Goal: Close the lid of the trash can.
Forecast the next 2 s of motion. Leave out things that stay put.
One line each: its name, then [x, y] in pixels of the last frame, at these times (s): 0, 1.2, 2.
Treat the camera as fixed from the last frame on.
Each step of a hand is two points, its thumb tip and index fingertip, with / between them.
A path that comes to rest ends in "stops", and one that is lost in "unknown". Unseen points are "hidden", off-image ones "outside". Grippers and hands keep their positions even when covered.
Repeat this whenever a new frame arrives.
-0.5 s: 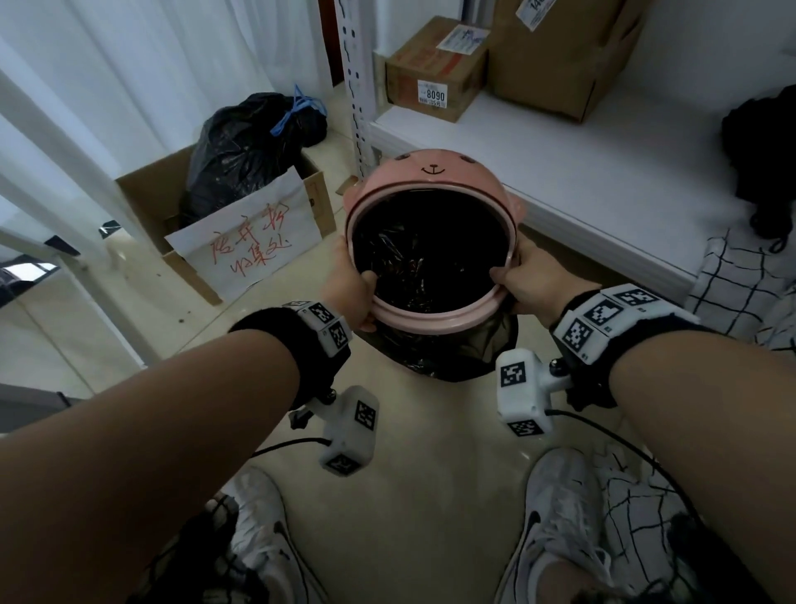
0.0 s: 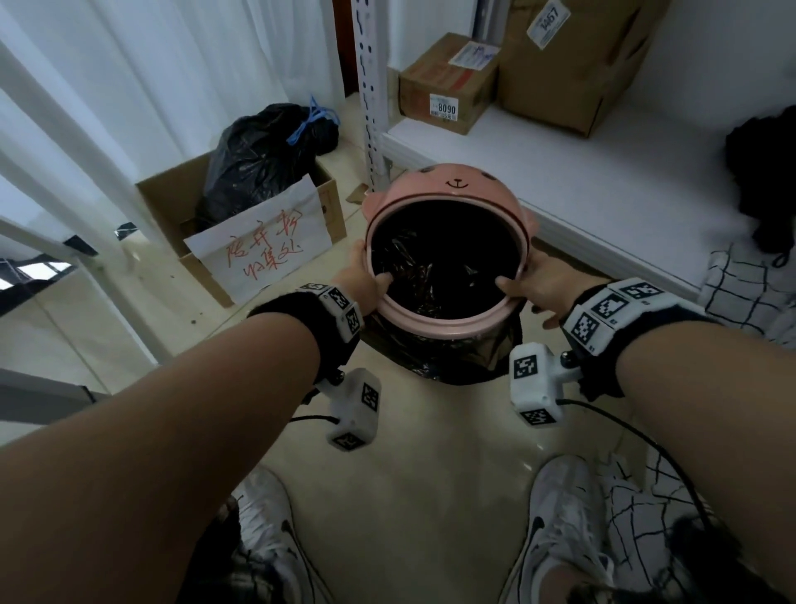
pink bear-face trash can lid: [453, 182] [441, 217] [430, 240]
left hand: [387, 270]/[366, 241] [384, 191]/[383, 181] [404, 254]/[380, 176]
right hand: [494, 281]/[509, 257] [468, 183]/[483, 145] [457, 283]/[462, 169]

